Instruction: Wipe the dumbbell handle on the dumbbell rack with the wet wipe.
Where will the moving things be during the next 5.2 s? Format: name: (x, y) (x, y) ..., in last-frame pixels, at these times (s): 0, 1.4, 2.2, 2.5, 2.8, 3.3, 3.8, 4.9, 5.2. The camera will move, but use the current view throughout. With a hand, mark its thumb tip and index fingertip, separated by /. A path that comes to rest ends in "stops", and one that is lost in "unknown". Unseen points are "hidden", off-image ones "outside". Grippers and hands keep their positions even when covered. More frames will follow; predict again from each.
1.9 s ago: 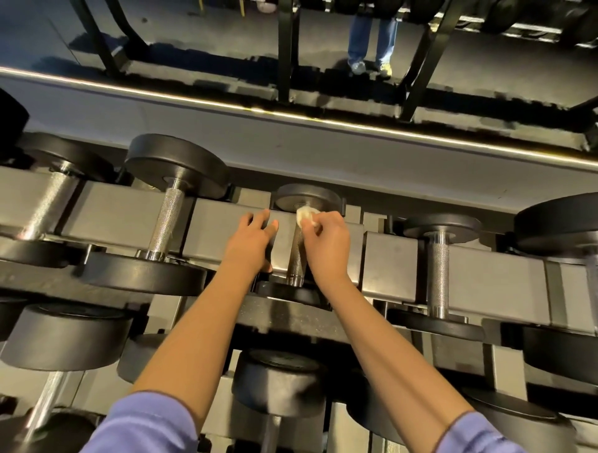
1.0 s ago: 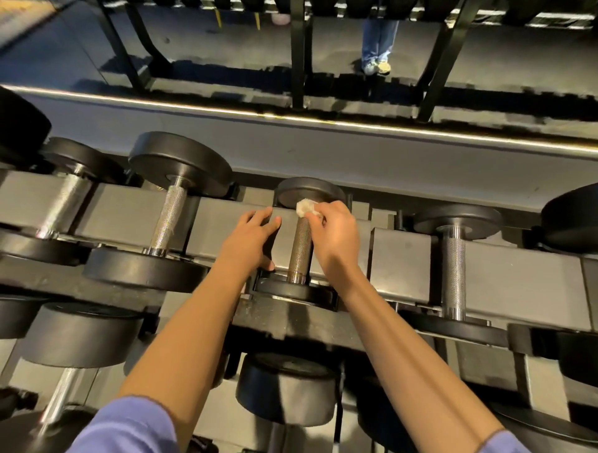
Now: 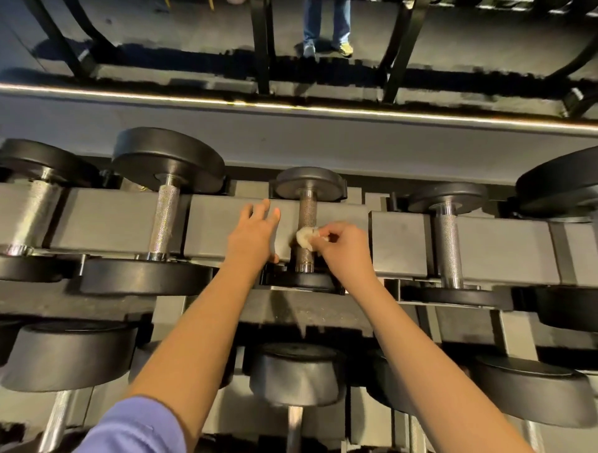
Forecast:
crumpled white wet wipe: (306, 237) (303, 232) (296, 224) (297, 205) (299, 235) (294, 255) (282, 297) (285, 418) (287, 408)
left hand: (273, 257)/(274, 205) (303, 241)/(304, 225) (296, 227)/(298, 225) (292, 204)/(299, 199) (299, 235)/(303, 230) (297, 257)/(297, 258) (274, 307)/(281, 300) (286, 411)/(292, 421) (287, 400)/(291, 399)
right hand: (310, 237)/(311, 236) (309, 233)/(309, 227) (321, 230)/(316, 229) (321, 230)/(315, 234) (321, 231)/(312, 242) (326, 232)/(315, 244) (320, 297)/(337, 270) outside/(320, 431) outside/(318, 433)

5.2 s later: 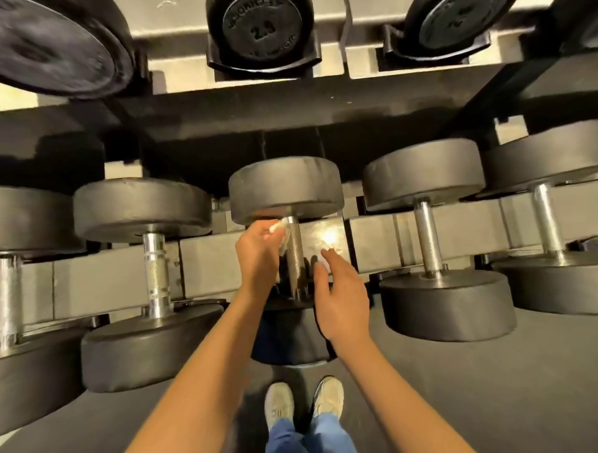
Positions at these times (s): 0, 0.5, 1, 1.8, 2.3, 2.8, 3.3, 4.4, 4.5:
crumpled white wet wipe: (281, 234) (287, 258) (298, 274) (297, 251) (298, 244) (299, 266) (302, 278) (163, 244) (164, 274)
left hand: (280, 225)/(284, 224) (292, 252)/(290, 258) (300, 270)/(298, 274) (261, 252)/(278, 256) (262, 253)/(276, 262) (277, 268)/(283, 250) (277, 279)/(279, 263) (109, 308)/(125, 278) (107, 307)/(125, 280)
right hand: (318, 261)/(321, 246) (323, 264)/(322, 252) (325, 264)/(318, 256) (298, 247)/(299, 249) (296, 237)/(301, 244) (295, 261)/(305, 265) (299, 282)/(306, 279) (162, 241)/(167, 250) (161, 270)/(166, 275)

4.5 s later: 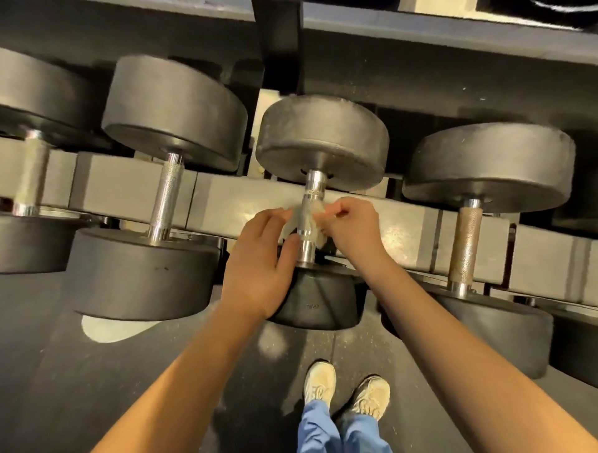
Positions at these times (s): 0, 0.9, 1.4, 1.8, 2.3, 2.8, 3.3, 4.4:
crumpled white wet wipe: (318, 218) (307, 204) (305, 192) (305, 214) (291, 229) (312, 180) (308, 194) (171, 220)
left hand: (295, 232)/(293, 210) (288, 230)/(291, 210) (288, 230)/(293, 212) (287, 229)/(291, 214) (307, 227)/(307, 225) (319, 188)/(312, 188) (306, 197)/(307, 194) (171, 228)/(165, 221)
right hand: (316, 213)/(320, 219) (314, 211)/(311, 206) (317, 192)/(316, 201) (319, 214)/(312, 210) (293, 226)/(290, 224) (328, 227)/(314, 244) (331, 232)/(318, 253) (290, 244)/(289, 245)

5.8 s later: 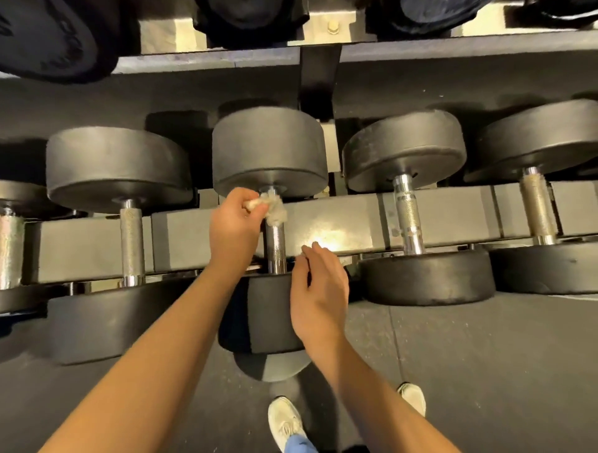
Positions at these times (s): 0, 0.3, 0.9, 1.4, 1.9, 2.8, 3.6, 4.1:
crumpled white wet wipe: (271, 206) (280, 217) (273, 208) (271, 207) (274, 251) (281, 207) (265, 198) (273, 223)
left hand: (265, 200)/(261, 198) (274, 211)/(270, 213) (263, 194)/(260, 194) (263, 197)/(264, 196) (272, 243)/(267, 248) (248, 231)/(246, 216) stops
right hand: (302, 255)/(301, 246) (302, 257)/(294, 255) (306, 258)/(295, 271) (306, 260)/(303, 277) (305, 257)/(301, 271) (284, 203)/(281, 206) (276, 201)/(273, 206) (282, 221)/(279, 218)

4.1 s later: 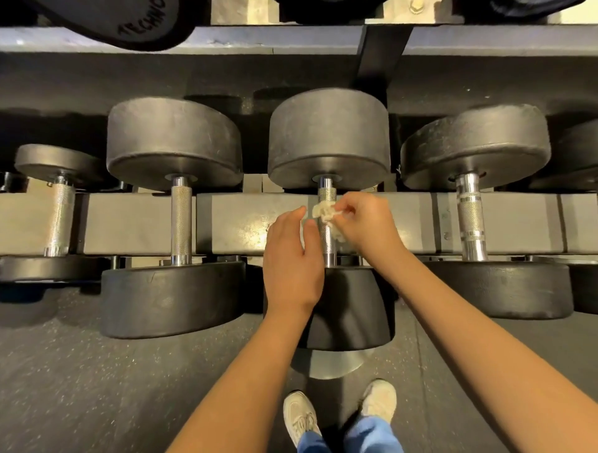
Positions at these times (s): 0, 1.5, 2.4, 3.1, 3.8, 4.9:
crumpled white wet wipe: (326, 214) (185, 195) (184, 200) (189, 244) (180, 201) (170, 225)
left hand: (309, 220)/(309, 205) (139, 233)/(137, 214) (135, 234)/(140, 219) (124, 234)/(136, 223) (122, 235)/(126, 224) (117, 237)/(135, 224)
right hand: (336, 212)/(333, 209) (191, 187)/(183, 186) (181, 203)/(182, 201) (191, 237)/(185, 234) (185, 195)/(185, 194) (183, 224)/(177, 226)

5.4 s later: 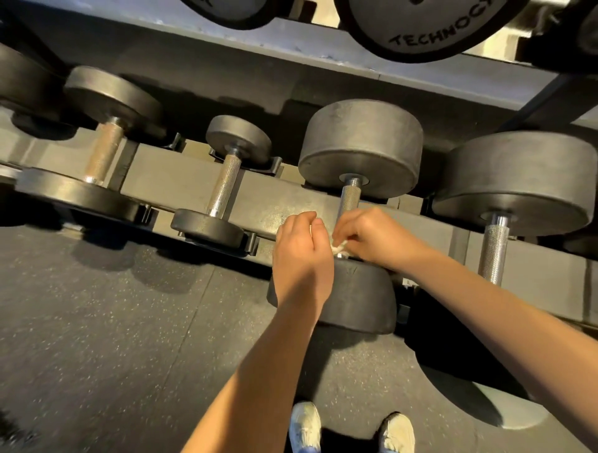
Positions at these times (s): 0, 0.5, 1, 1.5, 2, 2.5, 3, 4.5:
crumpled white wet wipe: (339, 248) (381, 200) outside outside outside outside outside outside
left hand: (312, 218)/(316, 212) (315, 219)/(312, 209) outside outside outside outside outside outside
right hand: (348, 244)/(337, 245) (389, 202)/(386, 196) outside outside outside outside outside outside

